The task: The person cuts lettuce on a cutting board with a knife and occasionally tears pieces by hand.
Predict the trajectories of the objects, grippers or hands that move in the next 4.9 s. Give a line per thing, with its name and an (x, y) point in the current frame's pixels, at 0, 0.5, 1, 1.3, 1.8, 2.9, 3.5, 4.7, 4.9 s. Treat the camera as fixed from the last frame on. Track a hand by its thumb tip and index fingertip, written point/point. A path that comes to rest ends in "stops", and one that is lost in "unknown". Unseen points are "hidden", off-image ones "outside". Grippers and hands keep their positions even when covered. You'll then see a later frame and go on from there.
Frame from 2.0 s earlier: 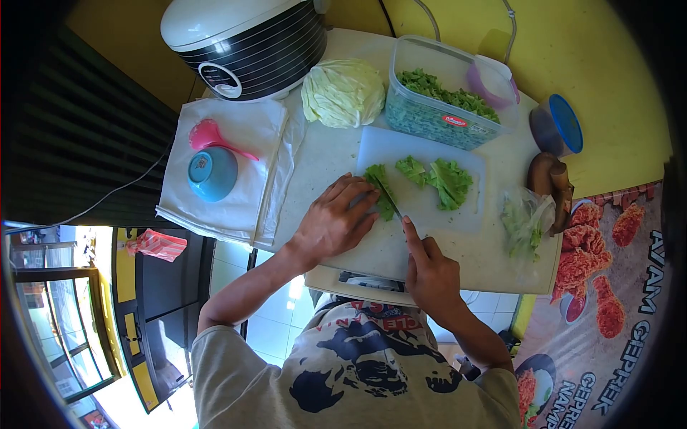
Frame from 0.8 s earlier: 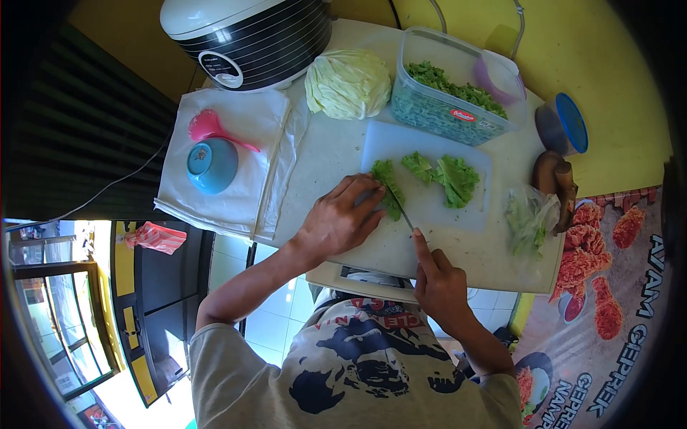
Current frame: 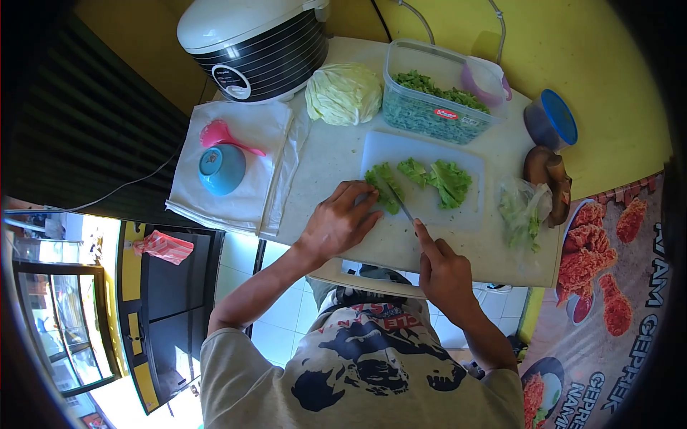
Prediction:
black-handled knife: (409, 216) (422, 200) (422, 167) (414, 157) (390, 152) (406, 201) (413, 188) (402, 205) (399, 201)
left hand: (373, 216)/(376, 195) (375, 198)/(382, 180) (396, 201)/(393, 191) (387, 197)/(385, 181) (372, 194)/(384, 176) (352, 197)/(382, 178) (362, 196)/(381, 178) (358, 199)/(376, 183) (357, 198)/(375, 183)
right hand: (424, 257)/(418, 221) (436, 240)/(432, 205) (412, 203)/(414, 182) (404, 194)/(406, 173) (399, 181)/(398, 157) (423, 239)/(414, 202) (430, 228)/(422, 190) (423, 243)/(411, 208) (424, 240)/(408, 204)

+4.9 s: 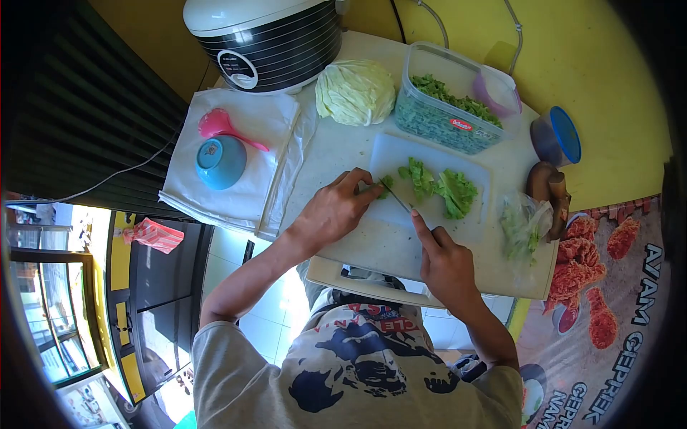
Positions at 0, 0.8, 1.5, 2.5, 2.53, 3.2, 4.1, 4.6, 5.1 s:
black-handled knife: (406, 208) (413, 208) (406, 220) (407, 202) (408, 201) (408, 211) (393, 214) (418, 193) (408, 164)
green lettuce leaf: (383, 187) (382, 192) (379, 191) (368, 191) (368, 191) (370, 188) (363, 187) (363, 184) (383, 193)
left hand: (363, 203)/(382, 189) (371, 200)/(382, 184) (368, 191)/(363, 178) (367, 199)/(361, 186) (367, 200)/(362, 185) (365, 188)/(364, 176) (366, 188)/(360, 183) (374, 187)/(367, 180) (392, 199)/(389, 188)
right hand: (427, 249)/(415, 212) (428, 248)/(424, 212) (423, 256)/(415, 222) (423, 239)/(414, 204) (424, 239)/(416, 204) (426, 248)/(417, 215) (407, 258)/(399, 217) (425, 232)/(427, 198) (401, 202)/(404, 180)

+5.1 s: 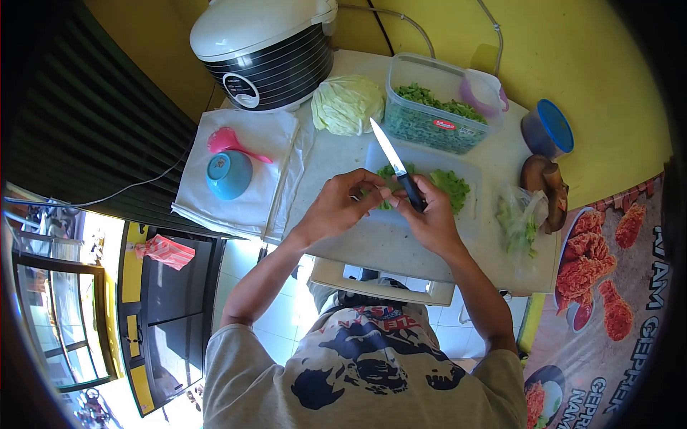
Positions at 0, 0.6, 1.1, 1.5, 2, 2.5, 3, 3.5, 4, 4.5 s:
black-handled knife: (397, 165) (398, 191) (406, 211) (401, 206) (400, 204) (410, 205) (405, 216) (398, 219) (396, 219) (397, 209)
left hand: (384, 198)/(382, 188) (371, 189)/(365, 172) (372, 189)/(361, 175) (371, 189)/(361, 176) (367, 191)/(358, 180) (369, 189)/(364, 181) (371, 187)/(369, 182) (365, 198)/(361, 186) (363, 198)/(358, 188) (361, 197)/(356, 195)
right hand: (393, 200)/(396, 181) (412, 226)/(406, 189) (426, 245)/(413, 211) (421, 242)/(407, 207) (422, 238)/(409, 206) (424, 236)/(418, 201) (420, 250)/(415, 212) (414, 257)/(408, 218) (413, 261)/(404, 220) (416, 252)/(405, 209)

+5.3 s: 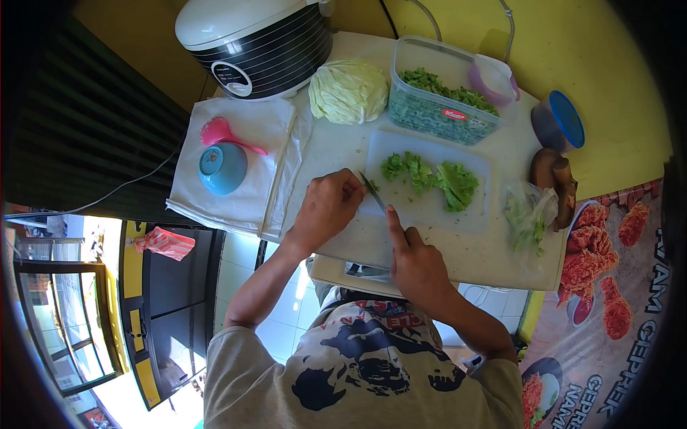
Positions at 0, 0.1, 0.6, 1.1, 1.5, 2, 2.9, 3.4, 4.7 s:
black-handled knife: (383, 207) (388, 211) (418, 188) (433, 196) (442, 199) (441, 209) (457, 204) (448, 182) (430, 154)
green lettuce leaf: (370, 188) (369, 187) (379, 184) (391, 180) (399, 177) (432, 59) hidden hidden hidden
left hand: (360, 190)/(356, 190) (359, 190)/(355, 190) (374, 182)/(374, 165) (383, 188)/(399, 161) (399, 181)/(403, 174) (430, 65)/(438, 52) (408, 185)/(420, 179) (410, 188)/(418, 181) (409, 189)/(410, 184)
right hand: (399, 257)/(393, 210) (404, 260)/(398, 212) (428, 228)/(426, 186) (443, 237)/(442, 196) (450, 237)/(452, 202) (452, 244)/(453, 212) (464, 240)/(467, 207) (448, 214)/(456, 208) (433, 187)/(443, 175)

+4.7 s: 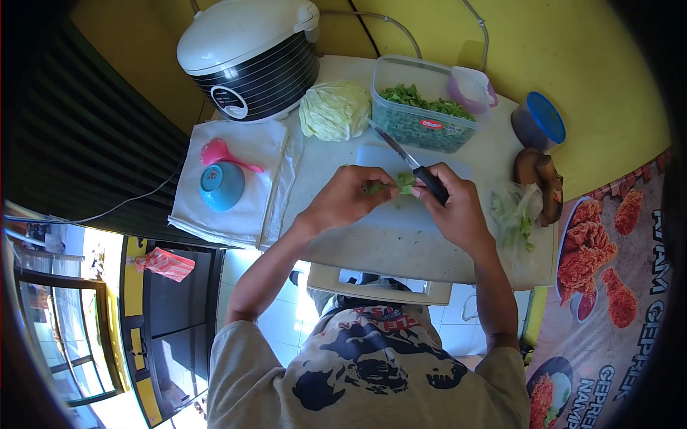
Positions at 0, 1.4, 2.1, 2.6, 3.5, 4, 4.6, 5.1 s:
black-handled knife: (410, 161) (402, 213) (400, 216) (394, 216) (392, 218) (385, 220) (380, 214) (414, 195)
small bunch of lettuce pieces: (398, 184) (369, 193) (361, 193) (359, 195) (359, 194) (360, 193) (356, 195) (371, 184)
left hand: (394, 195)/(394, 190) (373, 195)/(365, 186) (362, 194)/(357, 186) (362, 194)/(356, 189) (352, 194)/(351, 192) (350, 196)/(346, 190) (350, 196)/(345, 192) (379, 181)/(380, 175)
right hand: (415, 191)/(423, 178) (423, 251)/(411, 215) (418, 253)/(410, 216) (412, 253)/(401, 216) (408, 256)/(401, 218) (404, 259)/(395, 220) (404, 255)/(389, 215) (428, 236)/(424, 198)

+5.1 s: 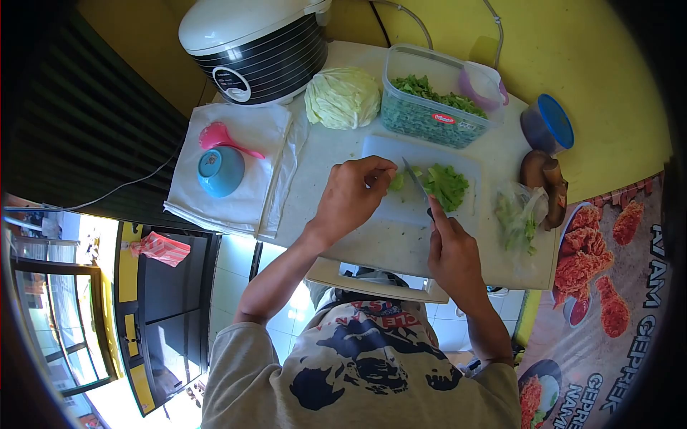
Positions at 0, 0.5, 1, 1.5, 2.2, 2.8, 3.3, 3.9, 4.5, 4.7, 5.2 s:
black-handled knife: (422, 191) (396, 215) (393, 214) (389, 223) (390, 222) (412, 206) (407, 213) (436, 203) (457, 201) (452, 196) (424, 177)
small bunch of lettuce pieces: (378, 177) (368, 195) (365, 195) (363, 195) (364, 195) (371, 182) (379, 187) (397, 169) (416, 172) (416, 171) (406, 197)
left hand: (387, 175)/(387, 168) (363, 192)/(360, 182) (357, 205)/(356, 190) (356, 210)/(360, 198) (355, 209)/(358, 200) (364, 192)/(366, 179) (374, 198)/(375, 173) (400, 164)/(403, 160) (408, 171)/(418, 164) (410, 172)/(417, 165) (405, 194)/(415, 190)
right hand: (433, 234)/(432, 194) (410, 254)/(405, 216) (407, 256)/(404, 217) (404, 263)/(399, 226) (409, 265)/(400, 226) (421, 244)/(421, 207) (425, 251)/(420, 214) (442, 236)/(443, 205) (459, 234)/(468, 202) (456, 232)/(463, 206) (422, 205)/(430, 173)

